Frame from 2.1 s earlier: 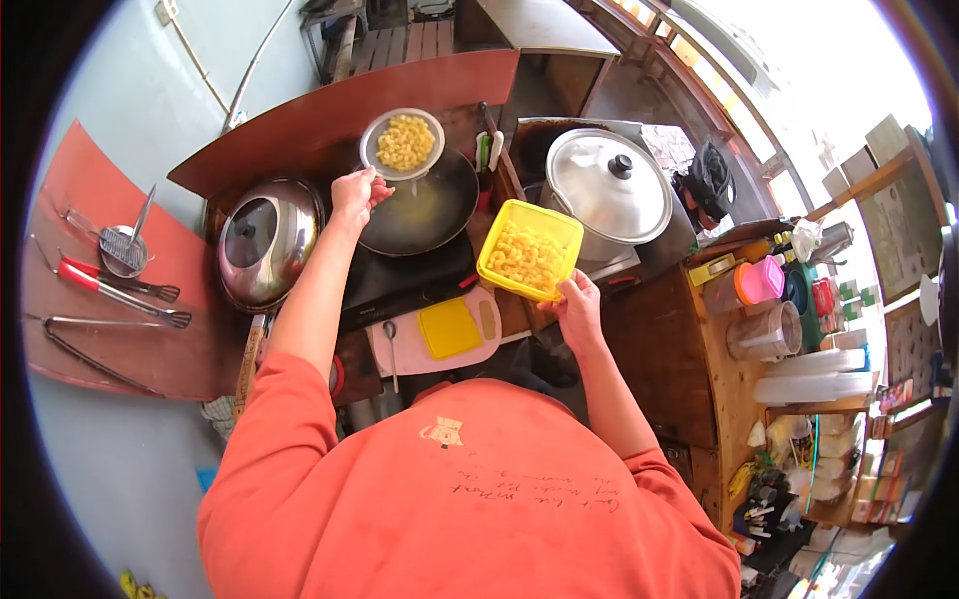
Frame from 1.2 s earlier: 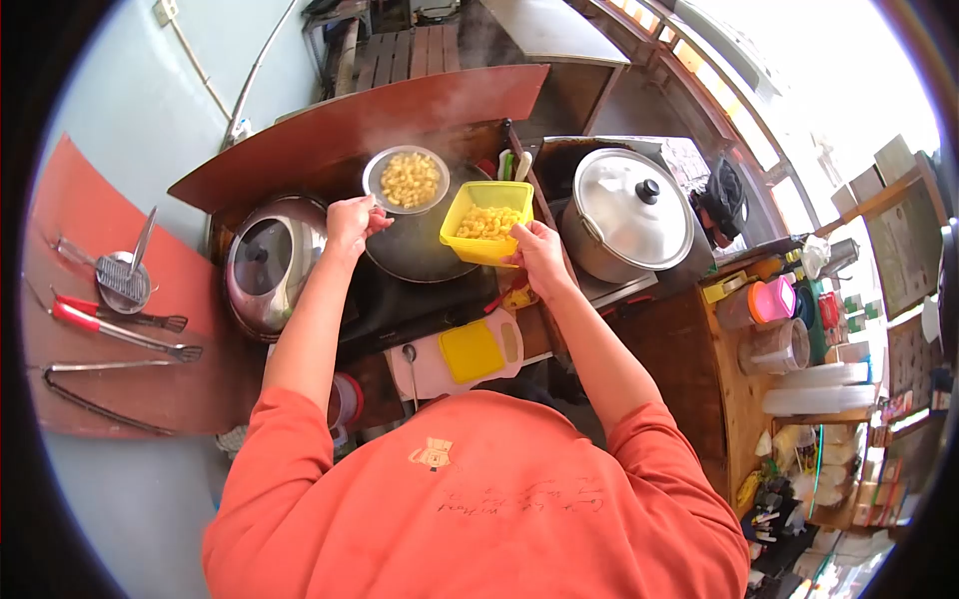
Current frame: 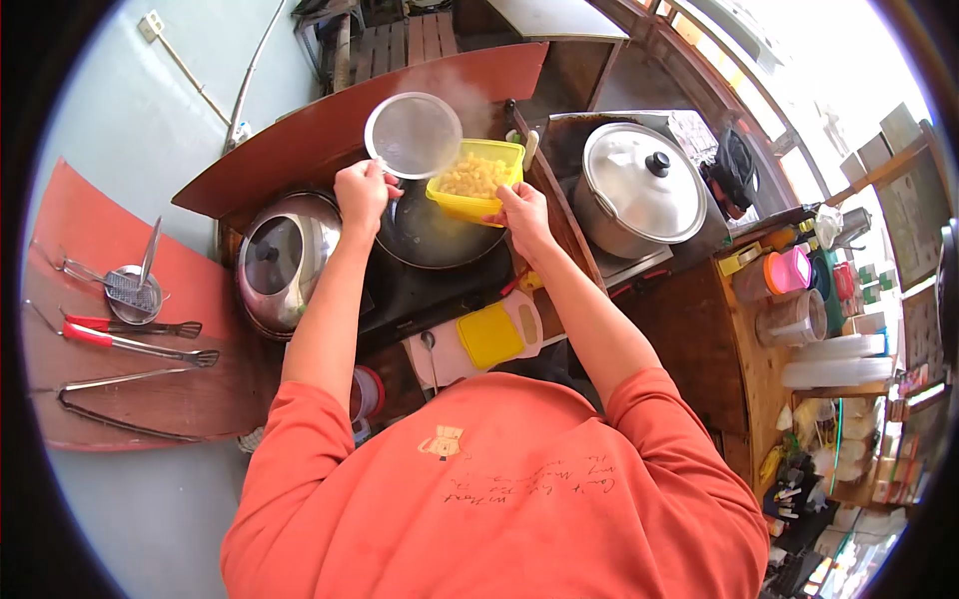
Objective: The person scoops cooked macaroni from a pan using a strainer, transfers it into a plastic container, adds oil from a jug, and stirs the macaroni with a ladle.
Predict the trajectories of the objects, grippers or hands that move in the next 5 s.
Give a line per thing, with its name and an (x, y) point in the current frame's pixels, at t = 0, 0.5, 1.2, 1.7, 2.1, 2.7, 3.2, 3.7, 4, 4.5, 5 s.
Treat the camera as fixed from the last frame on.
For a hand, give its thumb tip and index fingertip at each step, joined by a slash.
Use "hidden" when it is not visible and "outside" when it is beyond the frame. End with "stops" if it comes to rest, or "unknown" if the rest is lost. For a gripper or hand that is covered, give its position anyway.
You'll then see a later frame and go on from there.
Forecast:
round metal mesh strainer: (414, 135) (432, 187) (422, 177) (429, 204) (468, 204) (407, 191) (462, 210) (435, 179) (407, 198) (471, 201) (432, 169)
yellow square plastic container of macaroni: (477, 180) (554, 240) (588, 284) (582, 293) (586, 298) (589, 304) (584, 306) (585, 306) (583, 309) (582, 315) (583, 317)
left hand: (377, 157)/(390, 172) (416, 201)/(412, 206) (398, 174)/(394, 186) (409, 196)/(402, 206) (438, 200)/(438, 211) (384, 174)/(378, 177) (433, 208)/(433, 217) (406, 171)/(404, 186) (384, 189)/(382, 188) (440, 197)/(440, 209) (398, 166)/(400, 179)
right hand: (497, 186)/(502, 198) (584, 264)/(585, 271) (616, 314)/(621, 323) (615, 325)/(616, 328) (618, 330)/(619, 333) (621, 335)/(622, 341) (616, 337)/(617, 340) (617, 337)/(618, 341) (617, 339)/(619, 345) (614, 347)/(618, 352) (616, 351)/(619, 355)

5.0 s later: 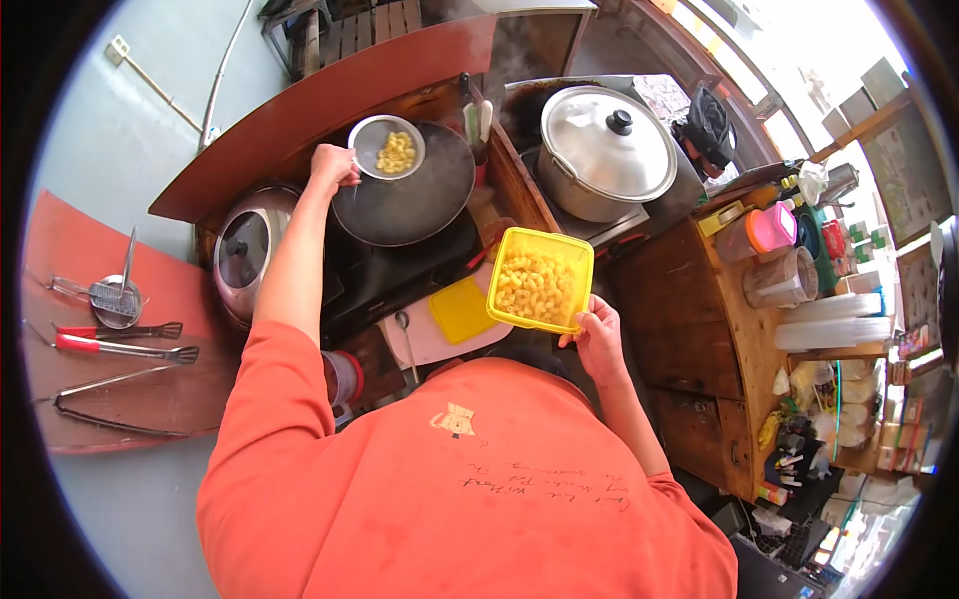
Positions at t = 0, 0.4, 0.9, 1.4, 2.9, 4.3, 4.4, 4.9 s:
round metal mesh strainer: (387, 148) (362, 177) (430, 180) (385, 149) (392, 139) (382, 166) (393, 174) (400, 187)
yellow square plastic container of macaroni: (539, 280) (537, 289) (538, 300) (534, 296) (546, 283) (559, 261) (553, 262) (510, 253)
left hand: (354, 149)/(357, 162) (343, 169)/(342, 170) (397, 182)/(399, 191) (352, 156)/(357, 168) (359, 153)/(362, 159) (354, 187)/(362, 196) (358, 189)/(367, 199) (370, 200)/(378, 213)
right hand: (578, 313)/(581, 317) (576, 321)/(580, 326) (575, 333)/(581, 339) (570, 329)/(576, 335) (587, 310)/(596, 316) (603, 287)/(609, 294) (597, 287)/(604, 295) (550, 273)/(559, 282)

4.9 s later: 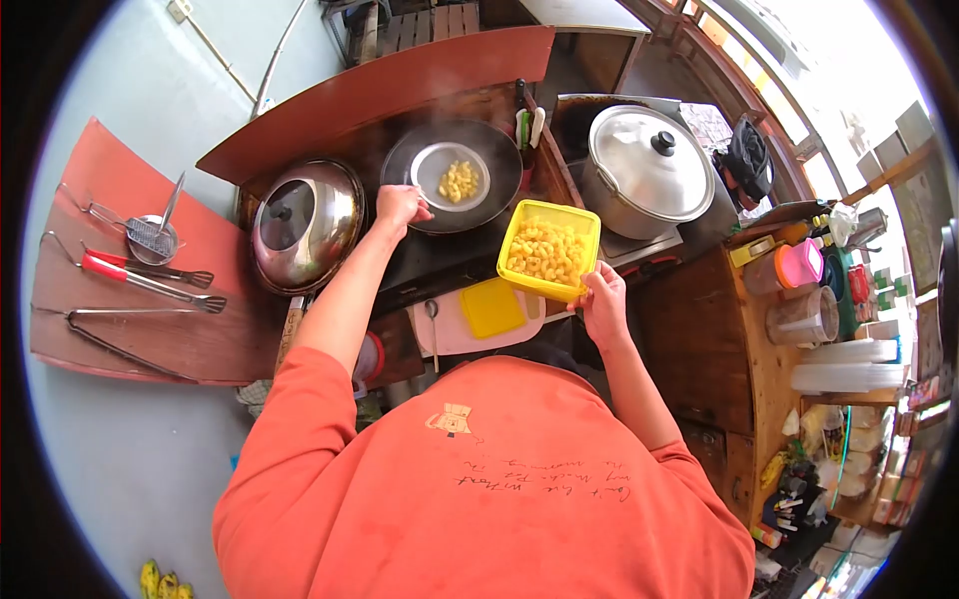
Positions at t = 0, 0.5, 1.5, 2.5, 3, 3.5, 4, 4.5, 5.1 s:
round metal mesh strainer: (450, 177) (454, 188) (440, 202) (436, 162) (500, 168) (427, 136) (459, 170) (455, 148) (474, 176)
yellow square plastic container of macaroni: (548, 250) (524, 234) (530, 229) (516, 217) (496, 203) (505, 194) (538, 240) (547, 259) (541, 266)
left hand: (419, 186)/(425, 199) (422, 192)/(430, 208) (417, 224)/(426, 232) (408, 183)/(415, 198) (455, 203)/(460, 182) (394, 151)/(397, 161) (437, 173)/(432, 181) (427, 146)/(424, 157) (448, 175)/(448, 189)
right hand: (584, 274)/(592, 284) (565, 257)/(570, 267) (567, 251)/(573, 261) (547, 226)/(552, 236) (522, 202)/(530, 214) (531, 212)/(539, 223) (574, 277)/(580, 287) (581, 297)/(586, 308) (578, 305)/(581, 312)

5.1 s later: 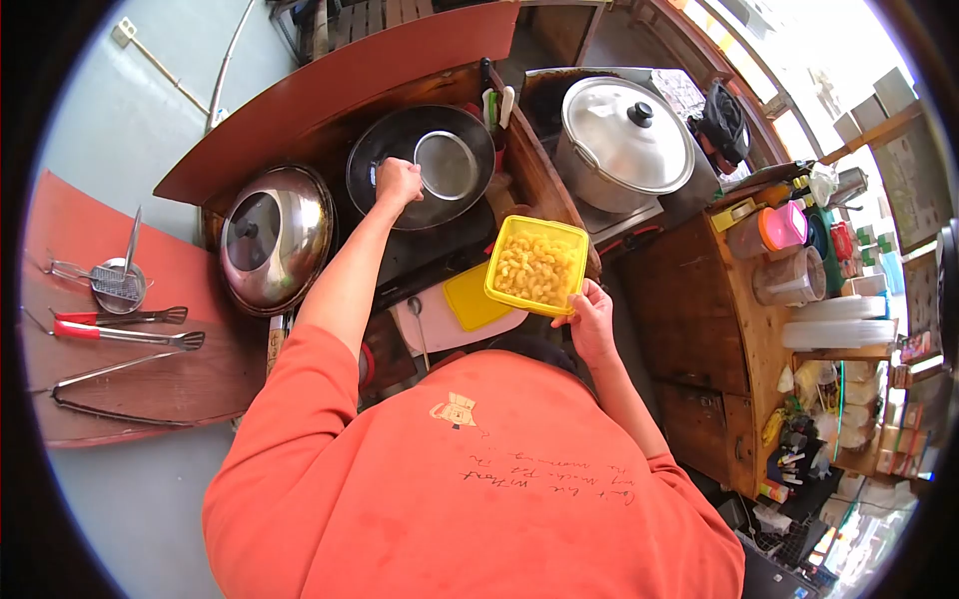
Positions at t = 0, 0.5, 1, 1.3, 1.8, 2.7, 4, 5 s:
round metal mesh strainer: (445, 165) (437, 155) (428, 181) (408, 183) (414, 206) (390, 236) (382, 531) (391, 530)
yellow square plastic container of macaroni: (536, 265) (539, 269) (488, 302) (479, 305) (486, 291) stops
left hand: (418, 167)/(419, 182) (408, 158)/(407, 174) (397, 185)/(395, 186) (373, 190)/(369, 188) (388, 227)/(387, 217) (374, 275)/(380, 278) (364, 549)/(363, 552) (364, 543)/(364, 551)
right hand: (571, 293)/(575, 300) (572, 296)/(578, 305) (521, 316)/(532, 320) (509, 313)/(517, 315) (517, 292)/(523, 295) (581, 320)/(580, 324) (570, 328)/(571, 329) (568, 331)/(573, 334)

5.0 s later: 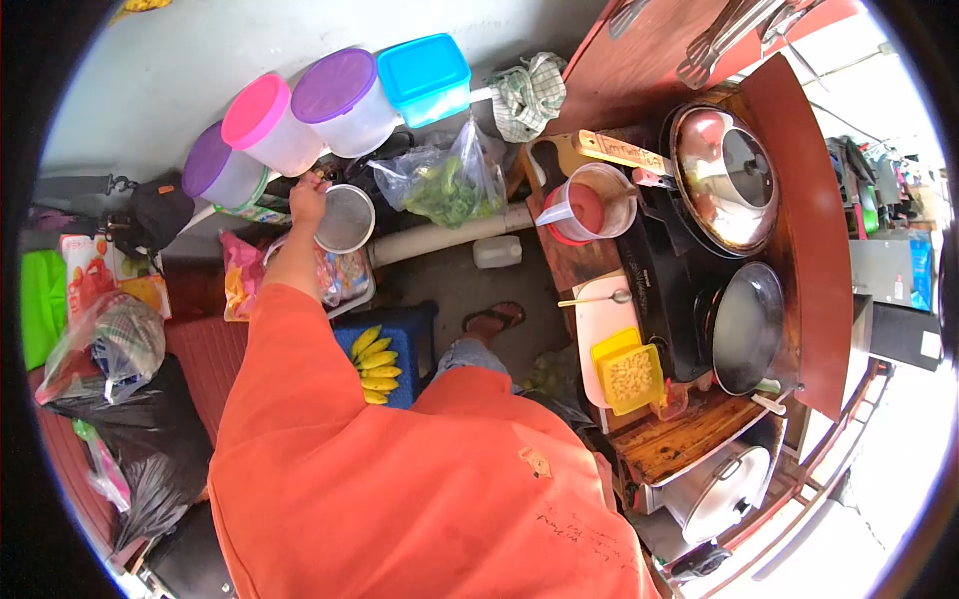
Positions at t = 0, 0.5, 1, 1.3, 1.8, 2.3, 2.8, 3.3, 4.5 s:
round metal mesh strainer: (342, 219) (341, 213) (385, 191) (386, 187) (383, 187) (386, 187) (386, 187) hidden hidden
small metal spoon: (599, 298) (599, 298) (599, 298) (599, 298) (599, 298) (599, 298) (606, 297) (607, 296) (637, 360)
left hand: (328, 183)/(316, 181) (326, 179)/(320, 175) (365, 161)/(353, 160) (364, 160)/(351, 167) (364, 163)/(352, 173) (374, 189)/(361, 198) (595, 300)/(593, 293) (599, 311)/(598, 298) (639, 389)/(643, 378)
right hand: (589, 452)/(586, 456) (584, 456)/(581, 458) (588, 449)/(584, 451) (592, 450)/(588, 451) (586, 453)/(583, 455) (585, 448)/(579, 450) (550, 469)/(543, 469) (536, 487)/(529, 481) outside

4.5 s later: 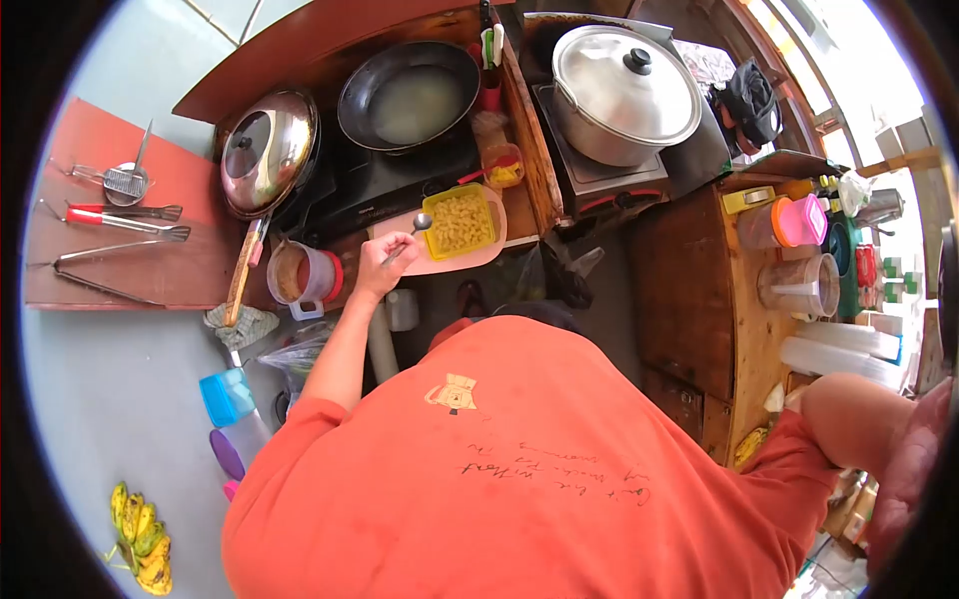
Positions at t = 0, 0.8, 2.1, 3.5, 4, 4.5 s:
small metal spoon: (411, 237) (429, 225) (427, 230) hidden hidden hidden
left hand: (415, 250)/(413, 239) (412, 215)/(415, 225) (393, 228)/(401, 235) unknown

